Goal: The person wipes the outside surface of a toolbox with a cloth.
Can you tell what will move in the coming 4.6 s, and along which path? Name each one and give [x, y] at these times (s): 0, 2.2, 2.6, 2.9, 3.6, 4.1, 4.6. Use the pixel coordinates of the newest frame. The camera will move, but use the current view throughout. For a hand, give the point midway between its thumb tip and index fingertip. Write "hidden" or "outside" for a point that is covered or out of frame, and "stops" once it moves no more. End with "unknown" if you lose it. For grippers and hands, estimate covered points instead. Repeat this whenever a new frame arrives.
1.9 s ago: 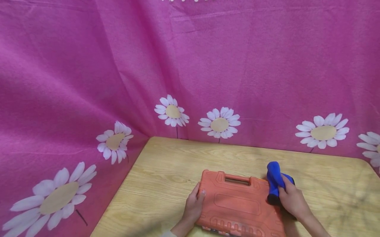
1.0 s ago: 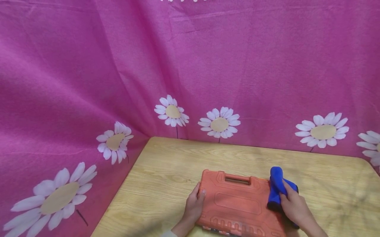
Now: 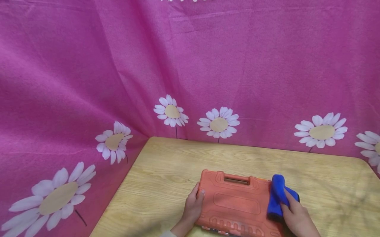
blue cloth with black trim: [280, 196] hidden hidden [255, 207] [226, 210] [222, 210] [223, 212]

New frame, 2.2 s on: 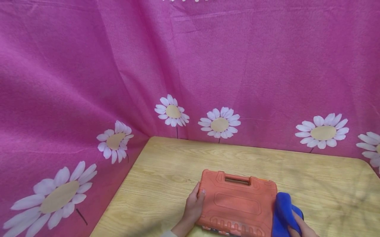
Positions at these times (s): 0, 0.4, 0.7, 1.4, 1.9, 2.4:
blue cloth with black trim: hidden hidden [256, 207] [226, 210] [222, 210] [223, 212]

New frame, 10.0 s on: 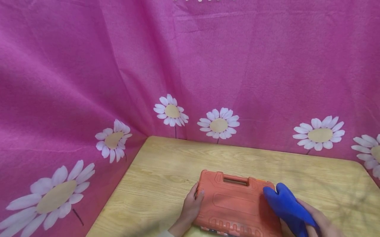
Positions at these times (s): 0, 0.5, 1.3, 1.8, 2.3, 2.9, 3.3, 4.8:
blue cloth with black trim: [289, 209] [281, 202] [264, 198] [252, 202] [248, 202] [239, 193] [234, 189] [194, 163]
left hand: [203, 182] [203, 182] [242, 199] unknown
right hand: [296, 204] [292, 195] [278, 187] [266, 196] [264, 195] [267, 194] [269, 197] [271, 200]

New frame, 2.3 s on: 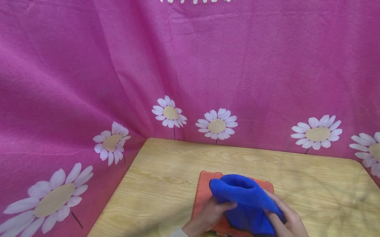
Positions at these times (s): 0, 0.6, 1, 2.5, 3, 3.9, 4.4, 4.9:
blue cloth with black trim: [246, 202] [237, 193] [232, 189] [193, 164] [190, 167] [198, 170] [197, 171] [195, 172]
left hand: [241, 189] [228, 184] [225, 181] [189, 161] [188, 164] [197, 176] stops
right hand: [262, 195] [265, 194] [268, 197] [270, 200] stops

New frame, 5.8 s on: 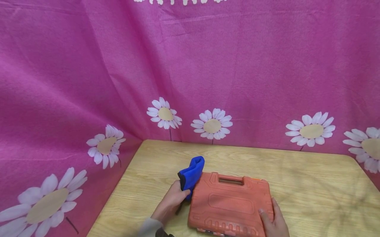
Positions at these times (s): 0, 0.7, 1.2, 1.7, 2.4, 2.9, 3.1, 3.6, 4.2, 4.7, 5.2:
blue cloth with black trim: [191, 175] [191, 176] [189, 183] [188, 189] [185, 197] [181, 204] [181, 205] [180, 196] [183, 182] [193, 179] [204, 182]
left hand: [192, 183] [192, 186] [194, 190] [192, 192] [190, 199] [186, 202] [185, 202] [183, 190] [185, 175] [192, 174] [200, 176]

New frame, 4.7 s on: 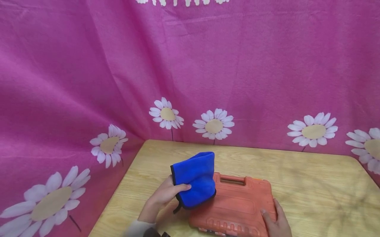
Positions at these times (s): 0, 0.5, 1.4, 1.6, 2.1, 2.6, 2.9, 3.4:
blue cloth with black trim: [195, 179] [206, 182] [236, 207] [238, 208] [246, 206] [259, 202] [272, 200] [294, 196]
left hand: [193, 174] [202, 176] [227, 199] [228, 200] [235, 194] [233, 190] [231, 188] [231, 181]
right hand: [268, 199] [266, 195] [244, 201] [244, 202] [252, 198] [268, 195] [284, 194] [303, 192]

